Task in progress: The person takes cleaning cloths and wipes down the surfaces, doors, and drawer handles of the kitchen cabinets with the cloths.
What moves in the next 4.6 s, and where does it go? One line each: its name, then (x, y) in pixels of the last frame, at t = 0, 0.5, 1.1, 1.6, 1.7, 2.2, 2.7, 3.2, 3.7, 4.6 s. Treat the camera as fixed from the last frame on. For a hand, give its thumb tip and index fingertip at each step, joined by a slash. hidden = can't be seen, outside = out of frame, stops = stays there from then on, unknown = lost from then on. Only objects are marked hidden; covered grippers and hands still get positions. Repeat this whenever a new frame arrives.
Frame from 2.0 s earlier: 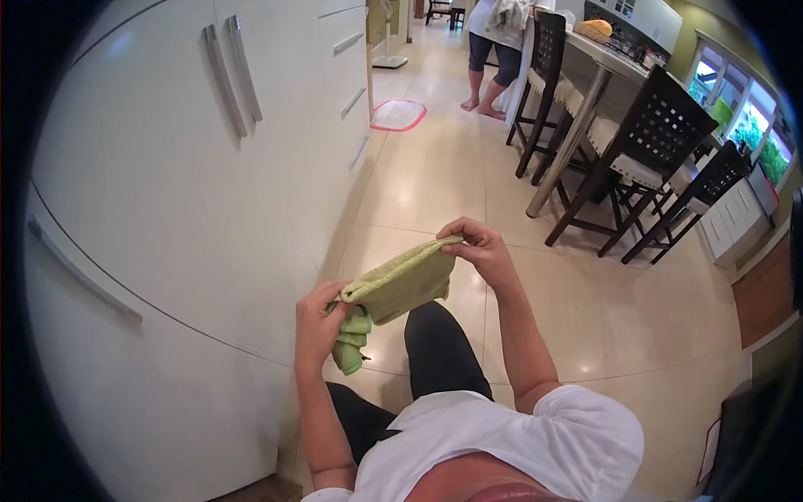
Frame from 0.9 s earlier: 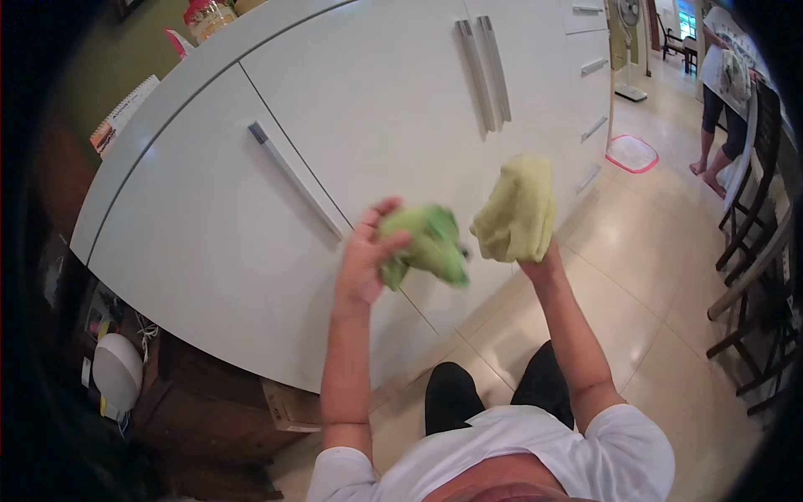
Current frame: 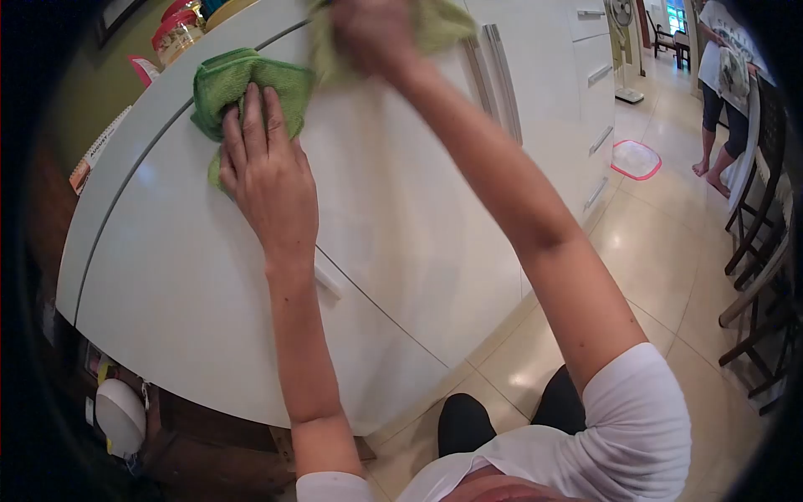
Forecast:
olive yellow-green cloth: (395, 31) (413, 64) (421, 70) (492, 203) (462, 176) (414, 195) (410, 206) (470, 232) (474, 233) (494, 292)
bright green cloth with green trim: (248, 100) (281, 99) (313, 67) (430, 243) (397, 221) (308, 200) (349, 232) (359, 235) (411, 270) (456, 327)
left hand: (292, 139)/(271, 89) (337, 142)/(326, 93) (349, 107)/(346, 57) (436, 277)/(439, 252) (413, 260)/(412, 228) (351, 230)/(322, 195) (380, 273)/(368, 247) (384, 273)/(373, 241) (430, 293)/(423, 273) (461, 343)/(458, 327)
right hand: (355, 13)/outside (367, 50)/(395, 3) (382, 55)/(405, 15) (454, 223)/(463, 187) (424, 202)/(431, 163) (368, 234)/(368, 195) (371, 239)/(365, 199) (450, 235)/(461, 207) (446, 258)/(448, 230) (483, 297)/(483, 285)

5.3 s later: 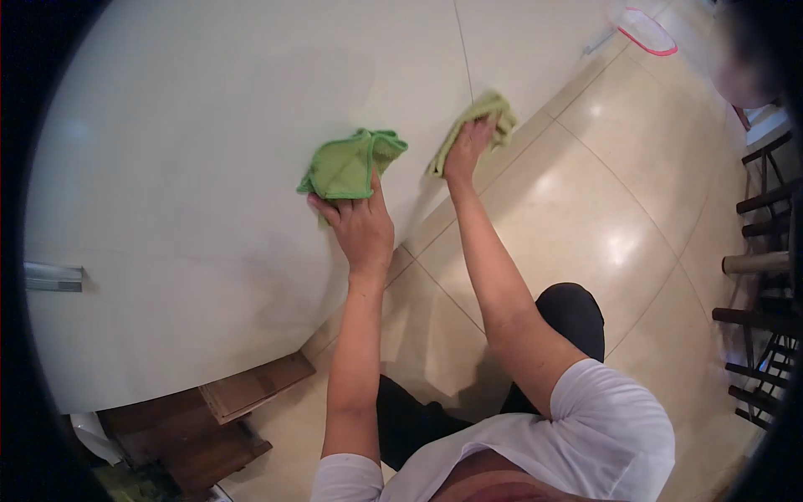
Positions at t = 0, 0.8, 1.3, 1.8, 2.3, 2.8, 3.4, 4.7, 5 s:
olive yellow-green cloth: (479, 125) (490, 126) (479, 153) (403, 229) (372, 229) (373, 250) (380, 254) (411, 7) outside
bright green cloth with green trim: (351, 166) (353, 187) (345, 221) (344, 223) (323, 264) (321, 268) (313, 278) (287, 255) (267, 220)
left hand: (368, 192)/(357, 156) (368, 220)/(366, 183) (356, 251)/(355, 219) (356, 253)/(354, 223) (341, 286)/(331, 259) (342, 291)/(326, 261) (337, 299)/(314, 272) (330, 256)/(288, 249) (319, 225)/(271, 202)
right hand: (465, 116)/(486, 103) (468, 115)/(487, 110) (473, 135)/(486, 139) (388, 217)/(401, 208) (362, 242)/(379, 221) (368, 242)/(379, 228) (371, 244)/(382, 231) outside outside

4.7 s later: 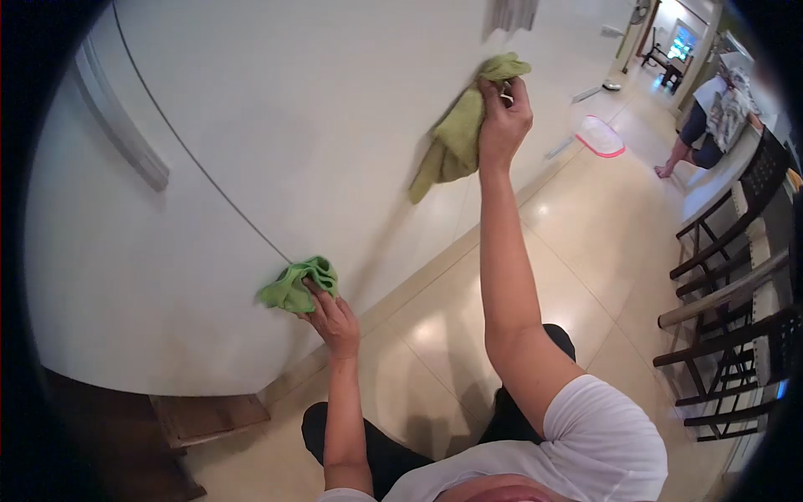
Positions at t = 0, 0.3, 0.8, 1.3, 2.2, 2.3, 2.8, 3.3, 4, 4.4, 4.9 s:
olive yellow-green cloth: (464, 128) (482, 122) outside outside hidden outside outside outside (590, 33) outside (578, 24)
bright green cloth with green trim: (299, 285) (310, 245) outside outside outside outside outside outside (543, 27) outside (534, 15)
left hand: (334, 296)/(305, 279) (347, 262)/(324, 231) outside outside outside outside outside outside (558, 54)/(554, 37) outside (548, 40)/(542, 17)
right hand: (481, 85)/(487, 84) (494, 94)/(502, 87) unknown

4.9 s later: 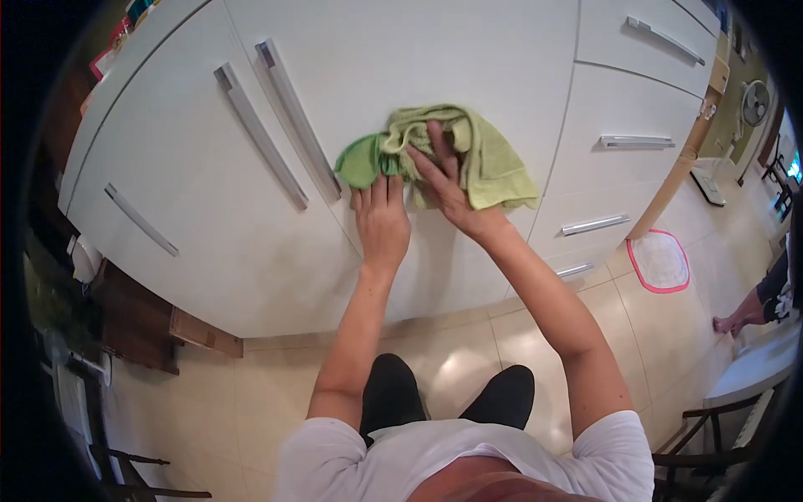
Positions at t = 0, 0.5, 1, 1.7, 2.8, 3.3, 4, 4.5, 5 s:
olive yellow-green cloth: (458, 153) (454, 159) (481, 85) (517, 243) (502, 270) (491, 226) (444, 136) (471, 181) (520, 267)
bright green cloth with green trim: (369, 161) (339, 113) (349, 46) (425, 235) (435, 212) (416, 221) (416, 220) (418, 218) (479, 272)
left hand: (395, 187)/(390, 156) (369, 144)/(356, 113) (393, 95)/(384, 60) (425, 263)/(436, 235) (443, 237)/(450, 207) (422, 246)/(431, 217) (414, 251)/(426, 223) (428, 243)/(431, 218) (485, 287)/(488, 272)
right hand: (424, 179)/(407, 143) (424, 184)/(408, 151) (428, 109)/(437, 53) (508, 242)/(524, 232) (510, 257)/(524, 253) (485, 225)/(499, 212) (375, 143)/(431, 83) (431, 168)/(465, 132) (493, 268)/(518, 262)

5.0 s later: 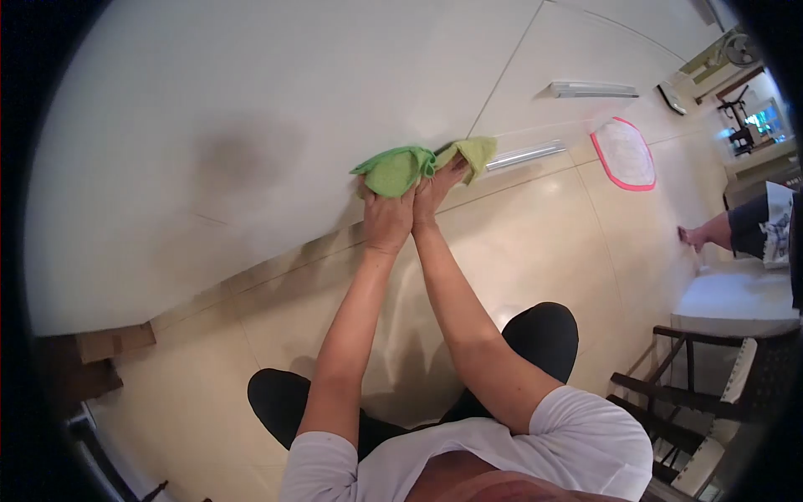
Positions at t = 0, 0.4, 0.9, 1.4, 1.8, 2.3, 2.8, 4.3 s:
olive yellow-green cloth: (467, 157) (416, 190) (441, 182) (448, 189) (411, 199) (444, 179) (447, 178) (527, 160)
bright green cloth with green trim: (395, 171) (330, 222) (330, 225) (333, 226) (347, 229) (366, 210) (367, 217) outside
left hand: (409, 194)/(412, 169) (362, 232)/(338, 209) (309, 233)/(312, 209) (310, 230)/(314, 208) (308, 229)/(328, 208) (309, 212)/(340, 184) (312, 223)/(342, 193) (459, 71)/outside
right hand: (420, 161)/(462, 147) (410, 181)/(424, 171) (435, 173)/(455, 172) (440, 177)/(462, 178) (413, 187)/(433, 180) (448, 165)/(466, 160) (444, 163)/(469, 159) (544, 150)/(554, 142)

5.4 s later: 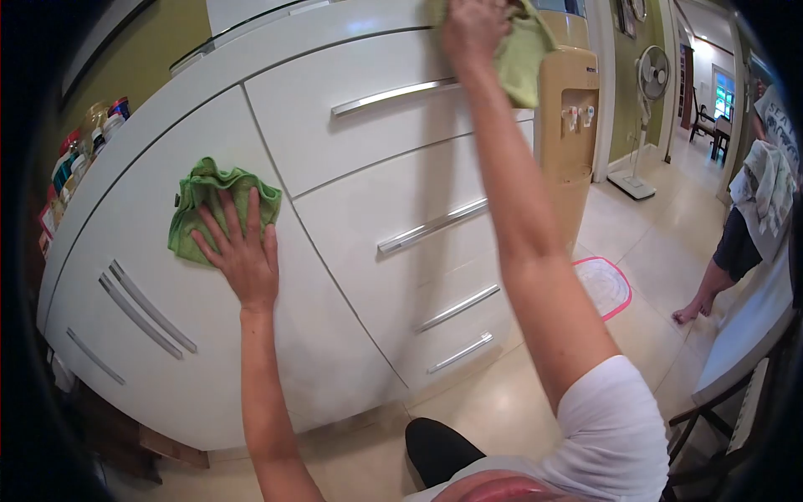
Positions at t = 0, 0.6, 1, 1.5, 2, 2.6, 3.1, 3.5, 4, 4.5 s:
olive yellow-green cloth: (508, 44) (513, 33) (490, 38) (488, 74) (525, 71) (448, 155) (492, 141) (515, 154) (417, 210) (418, 221)
bright green cloth with green trim: (222, 211) (226, 213) (235, 163) (231, 162) (233, 166) (236, 166) (234, 167) (232, 165) (239, 197) (249, 228)
left hand: (269, 224)/(254, 189) (271, 221)/(253, 188) (280, 176)/(265, 137) (282, 171)/(266, 133) (283, 172)/(267, 135) (284, 171)/(269, 135) (284, 172)/(268, 135) (284, 176)/(270, 138) (288, 214)/(275, 176) (289, 251)/(272, 220)
right hand: outside (470, 15)/(481, 3) (467, 1)/(453, 7) (435, 65)/(445, 59) (529, 57)/(526, 52) (400, 163)/(410, 131) (448, 138)/(463, 114) (487, 142)/(507, 117) (404, 229)/(410, 194) (403, 221)/(420, 184)

